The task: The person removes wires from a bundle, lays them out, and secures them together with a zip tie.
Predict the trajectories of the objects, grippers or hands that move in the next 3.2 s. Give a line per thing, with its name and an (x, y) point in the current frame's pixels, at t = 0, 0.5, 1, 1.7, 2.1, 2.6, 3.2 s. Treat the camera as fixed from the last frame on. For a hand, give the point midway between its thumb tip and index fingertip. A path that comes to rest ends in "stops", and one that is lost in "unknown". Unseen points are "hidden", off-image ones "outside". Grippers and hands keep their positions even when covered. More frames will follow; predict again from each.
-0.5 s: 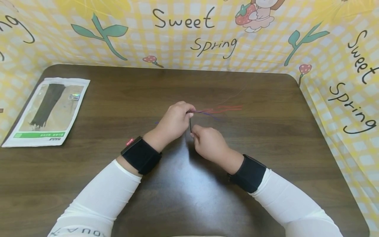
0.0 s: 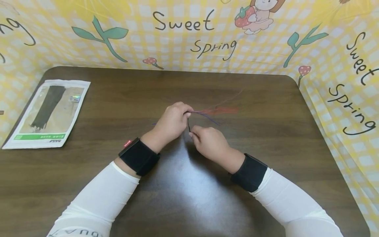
bundle of thin colored wires: (194, 112) (194, 111) (192, 110) (193, 118) stops
black zip tie: (189, 129) (188, 131) (185, 131) (184, 137) stops
left hand: (185, 113) (187, 112) (184, 113) (177, 118) (175, 120) stops
right hand: (187, 136) (194, 112) (198, 111) (199, 121) (197, 121) stops

